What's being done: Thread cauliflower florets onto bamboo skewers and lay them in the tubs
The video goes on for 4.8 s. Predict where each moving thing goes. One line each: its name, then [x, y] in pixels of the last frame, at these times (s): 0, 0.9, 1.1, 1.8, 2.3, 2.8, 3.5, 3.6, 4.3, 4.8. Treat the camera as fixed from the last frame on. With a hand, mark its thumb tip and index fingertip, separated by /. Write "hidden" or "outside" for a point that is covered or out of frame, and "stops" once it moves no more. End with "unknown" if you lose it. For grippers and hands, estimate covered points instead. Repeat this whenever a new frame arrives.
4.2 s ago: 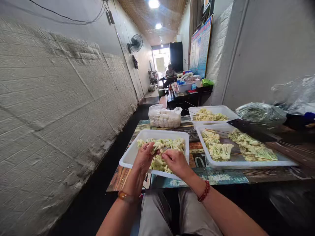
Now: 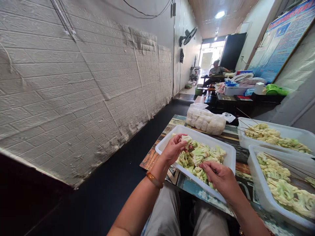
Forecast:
bamboo skewer with cauliflower: [199, 155] [198, 154] [198, 154] [197, 155] [196, 153] [192, 152] [195, 153] [195, 151] [194, 151] [196, 149]
small cauliflower floret: [186, 140] [188, 145] [189, 145] [188, 147] [187, 144] [182, 143] [185, 143] [185, 142] [184, 142] [187, 143]
left hand: [188, 142]/[188, 136] [188, 142]/[188, 142] [188, 143]/[187, 142] [189, 145]/[189, 145] [184, 138]/[190, 139] [186, 140]/[187, 144] [189, 143]/[189, 145] stops
right hand: [202, 164]/[201, 172] [201, 164]/[200, 169] [201, 164]/[201, 170] [200, 163]/[200, 170] [200, 163]/[197, 167] [198, 162]/[196, 167] [200, 163]/[198, 168] [200, 163]/[198, 168] [200, 161]/[198, 167] [199, 156]/[198, 164]

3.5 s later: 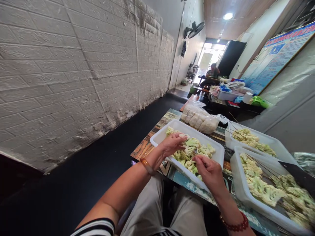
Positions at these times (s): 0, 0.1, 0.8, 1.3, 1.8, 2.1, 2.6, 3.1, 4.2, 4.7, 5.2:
bamboo skewer with cauliflower: [192, 147] [193, 146] [191, 145] [194, 144] [201, 147] [209, 146] [218, 145] [220, 144] [220, 145] [211, 145] [199, 150]
small cauliflower floret: [184, 137] [184, 136] [184, 136] [186, 137] [197, 138] [210, 136] [221, 136] [223, 135] [223, 136] [211, 136] [196, 141]
pale cauliflower floret: hidden hidden hidden hidden hidden hidden hidden hidden hidden [196, 135] [188, 134]
left hand: [189, 138]/[187, 139] [189, 138]/[187, 140] [190, 136]/[186, 138] [192, 137]/[188, 139] [185, 127]/[189, 134] [183, 127]/[187, 133] [190, 133]/[189, 135] [190, 148]/[194, 149] [190, 148]/[193, 148] [198, 138]/[193, 131] [192, 135]/[190, 132]
right hand: [196, 158]/[192, 162] [197, 157]/[192, 162] [197, 156]/[193, 161] [196, 151]/[193, 158] [204, 153]/[202, 154] [212, 152]/[207, 154] [219, 153]/[215, 152] [222, 153]/[216, 155] [221, 153]/[215, 155] [215, 154]/[207, 155] [204, 158]/[200, 163]

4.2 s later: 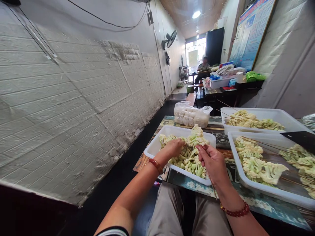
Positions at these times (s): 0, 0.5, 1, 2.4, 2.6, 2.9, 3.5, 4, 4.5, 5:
bamboo skewer with cauliflower: [196, 140] [190, 142] [180, 150] [180, 151] [181, 151] [180, 151] [180, 150] [182, 151] [180, 150] [179, 150]
small cauliflower floret: [197, 130] [189, 133] [177, 142] [177, 143] [177, 143] [177, 143] [177, 143] [180, 144] hidden hidden
pale cauliflower floret: hidden [174, 137] [167, 138] [166, 138] [166, 138] [168, 139] [167, 138] [168, 140] stops
left hand: [182, 149]/[184, 148] [174, 139]/[172, 134] [169, 138]/[170, 136] [166, 138]/[165, 137] [167, 138]/[165, 137] [168, 139]/[168, 138] [168, 138]/[171, 139] [170, 139]/[170, 142] [173, 141]/[172, 144] [172, 140]/[174, 142]
right hand: [197, 147]/[196, 150] [193, 150]/[191, 152] [183, 156]/[185, 162] [183, 158]/[185, 162] [183, 158]/[185, 162] [183, 159]/[186, 165] [183, 158]/[186, 162] [185, 158]/[189, 166] [185, 157]/[188, 165] [183, 157]/[185, 162]

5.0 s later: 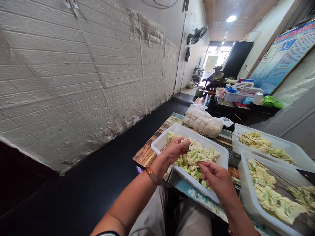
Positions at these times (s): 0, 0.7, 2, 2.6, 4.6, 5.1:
bamboo skewer with cauliflower: [196, 155] [196, 154] [197, 147] [196, 146] [196, 146] [246, 149]
pale cauliflower floret: [187, 142] [186, 141] [189, 135] [188, 135] hidden [242, 130]
right hand: [199, 164]/[197, 168] [202, 165]/[200, 172] [199, 157]/[196, 163] [198, 158]/[196, 168] [200, 157]/[198, 161] [260, 170]/[246, 168]

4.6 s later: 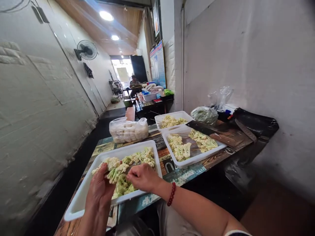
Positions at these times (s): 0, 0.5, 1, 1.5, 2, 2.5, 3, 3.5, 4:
bamboo skewer with cauliflower: [120, 170] [143, 148] [184, 136] [181, 138] [180, 138] [181, 132] [181, 137] [180, 138] [179, 140]
right hand: [128, 177]/[128, 182] [155, 155]/[151, 159] [193, 133]/[194, 138] [188, 138]/[190, 140] [187, 138]/[188, 140] [188, 133]/[188, 136] [188, 136]/[188, 139] [187, 136]/[186, 139] [187, 139]/[187, 141]

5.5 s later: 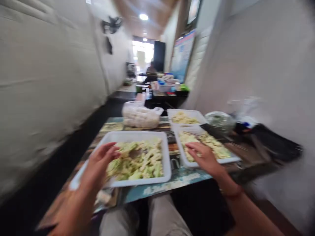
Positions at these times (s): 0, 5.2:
right hand: [192, 151]/[185, 148] [190, 159]/[187, 157]

